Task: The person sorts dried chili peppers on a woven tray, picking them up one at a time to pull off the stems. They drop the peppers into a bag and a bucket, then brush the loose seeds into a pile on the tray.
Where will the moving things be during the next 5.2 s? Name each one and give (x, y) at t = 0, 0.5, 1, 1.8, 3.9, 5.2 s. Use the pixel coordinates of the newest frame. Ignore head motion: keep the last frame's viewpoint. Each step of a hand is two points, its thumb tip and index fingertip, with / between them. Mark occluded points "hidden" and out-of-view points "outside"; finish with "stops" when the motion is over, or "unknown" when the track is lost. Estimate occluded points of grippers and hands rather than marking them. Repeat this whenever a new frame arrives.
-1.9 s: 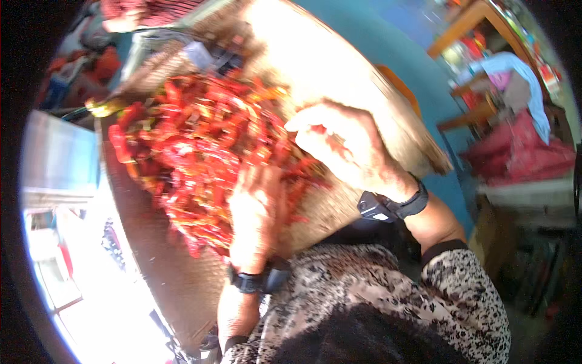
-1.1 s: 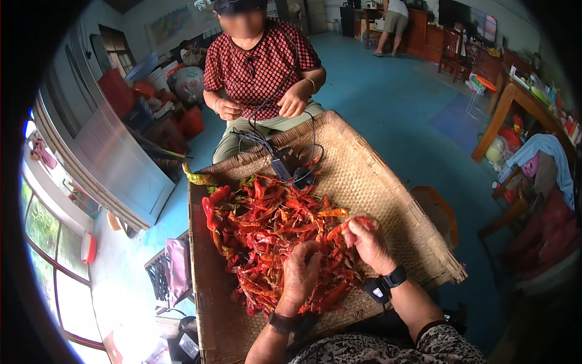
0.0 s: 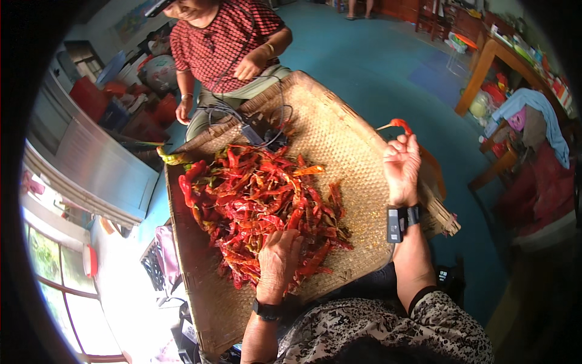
translucent plastic bag with red print: (162, 348) (162, 348) (162, 348) (162, 348) (118, 280) (128, 232)
left hand: (298, 237)/(294, 232) (298, 239)/(293, 229) (278, 257)/(258, 238) (258, 360)/(261, 345) (101, 274)/(97, 269) (111, 218)/(117, 216)
right hand: (415, 132)/(408, 135) (409, 118)/(403, 121) (364, 129)/(355, 126) (314, 198)/(306, 193) (310, 206)/(307, 200) (308, 208)/(305, 201)

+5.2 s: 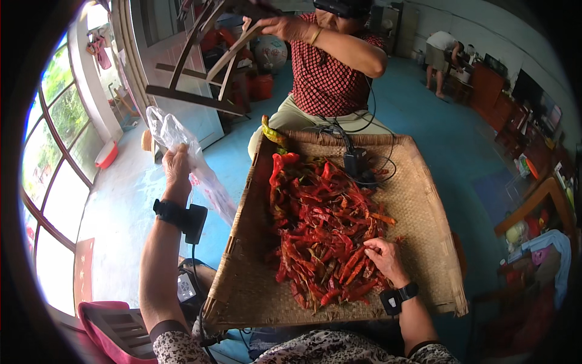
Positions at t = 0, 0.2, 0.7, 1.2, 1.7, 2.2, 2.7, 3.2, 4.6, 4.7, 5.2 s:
translucent plastic bag with red print: (193, 166) (191, 170) (185, 177) (188, 144) (261, 125) (297, 133) (299, 136) (292, 134) stops
left hand: (185, 142)/(190, 145) (179, 147)/(185, 150) (172, 151)/(176, 154) (167, 107)/(171, 94) (243, 87)/(243, 64) (286, 92)/(291, 94) (288, 109)/(281, 93) (211, 227)/(225, 192) (306, 299)/(309, 303) (301, 304)/(304, 314) (295, 312)/(301, 337)
right hand: (367, 248)/(367, 241) (367, 247)/(366, 240) (368, 248)/(368, 241) (368, 248)/(368, 241) (367, 247)/(367, 240) (366, 249)/(366, 243) (372, 246)/(372, 239) (365, 249)/(365, 243) (364, 249)/(364, 244) (370, 241)/(369, 236) (376, 237)/(378, 230)

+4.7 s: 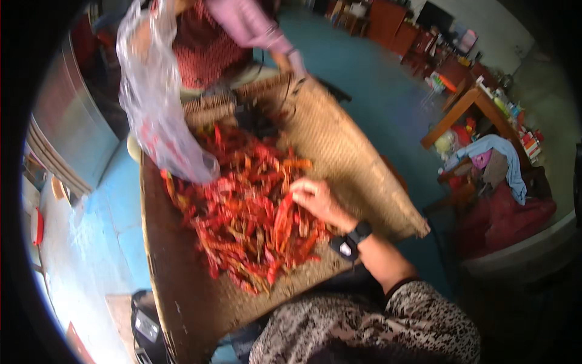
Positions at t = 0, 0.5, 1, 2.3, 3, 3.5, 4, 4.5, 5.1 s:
long red chili pepper: hidden hidden hidden (324, 184) (410, 157) hidden hidden hidden hidden
thin red chili pepper: hidden hidden hidden hidden hidden (302, 171) (306, 170) (395, 133) hidden
left hand: (240, 303)/(242, 323) (239, 315)/(255, 350) (243, 331)/outside (264, 238)/(264, 218) (278, 226)/(280, 222) (276, 225)/(277, 222) (293, 228)/(290, 216) (286, 215)/(281, 212) (284, 204)/(275, 192)
right hand: (294, 193)/(291, 187) (300, 186)/(299, 178) (272, 163)/(280, 143) (332, 176)/(321, 173) (408, 152)/(408, 151) (308, 177)/(309, 173) (320, 169)/(321, 166) (401, 148)/(388, 140) (291, 211)/(287, 208)

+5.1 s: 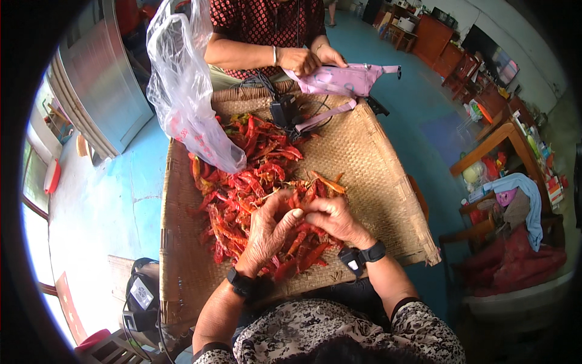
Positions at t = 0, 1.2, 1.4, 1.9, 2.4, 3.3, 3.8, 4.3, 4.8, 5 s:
orange octagonal bucket: (418, 197) (418, 197) (418, 197) (418, 197) (414, 200) (409, 202) (393, 172) (400, 165) stops
orange-red chili pepper: (302, 202) (409, 153) (426, 176) hidden hidden hidden hidden hidden hidden hidden
slim orange chili pepper: hidden (334, 186) (334, 186) (318, 189) (407, 153) hidden hidden hidden hidden hidden
left hand: (300, 208)/(293, 194) (302, 222)/(305, 217) (304, 222)/(305, 218) (300, 225)/(302, 217) (295, 223)/(297, 216) (283, 227)/(285, 221) (282, 229)/(286, 223) (295, 227)/(301, 222) (264, 234)/(268, 228) (257, 239)/(259, 232)
right hand: (306, 215)/(302, 211) (412, 163)/(404, 162) (418, 164)/(409, 159) (315, 190)/(312, 176) (407, 155)/(408, 149) (397, 244)/(388, 239) (374, 208)/(370, 212) (379, 226)/(383, 225) (377, 234)/(382, 231) (380, 235)/(387, 229)

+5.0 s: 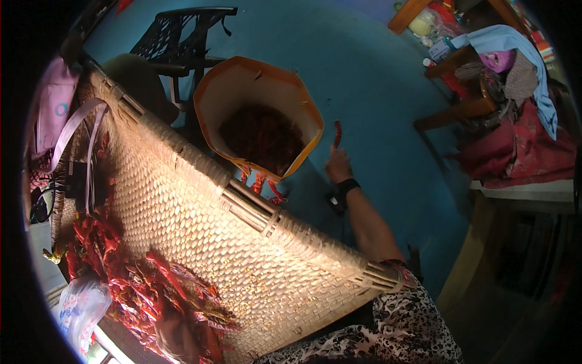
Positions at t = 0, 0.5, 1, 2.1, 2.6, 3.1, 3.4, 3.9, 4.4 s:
thin red chili pepper: (337, 135) (378, 140) hidden hidden hidden hidden hidden hidden hidden
small orange-brown chili pepper: hidden hidden hidden (164, 316) (126, 244) hidden hidden hidden hidden
pointed red chili pepper: hidden hidden hidden hidden hidden hidden hidden (172, 286) (143, 186)
left hand: (178, 325)/(173, 321) (188, 321)/(182, 315) (192, 313)/(183, 308) (172, 328)/(172, 318) (200, 308)/(177, 298) (219, 266)/(190, 240) (212, 267)/(197, 258) (169, 297)/(167, 294) (164, 291)/(163, 287)
right hand: (326, 160)/(332, 146) (349, 156)/(355, 147) (322, 142)/(311, 127) (170, 313)/(157, 310) (142, 261)/(143, 257) (248, 105)/(216, 99) (187, 162)/(167, 137) (181, 285)/(164, 277) (140, 169)/(130, 177)

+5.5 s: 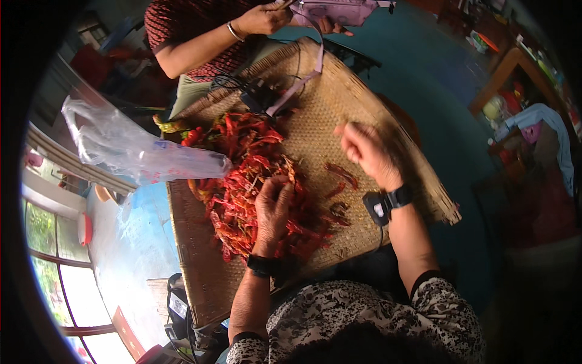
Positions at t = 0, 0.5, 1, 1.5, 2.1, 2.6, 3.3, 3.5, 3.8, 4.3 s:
left hand: (291, 183)/(290, 177) (300, 187)/(300, 179) (338, 211)/(340, 196) (323, 200)/(326, 189) (322, 201)/(325, 193) (307, 192)/(304, 181) (333, 223)/(340, 207) (325, 205)/(324, 193) (310, 188)/(306, 182) (306, 179)/(302, 175)
right hand: (348, 126)/(338, 136) (335, 168)/(344, 162) (338, 172)/(341, 165) (341, 181)/(340, 177) (390, 106)/(383, 103) (322, 186)/(317, 179) (335, 148)/(328, 142) (320, 187)/(311, 174) (314, 195)/(305, 183) (314, 190)/(308, 182)

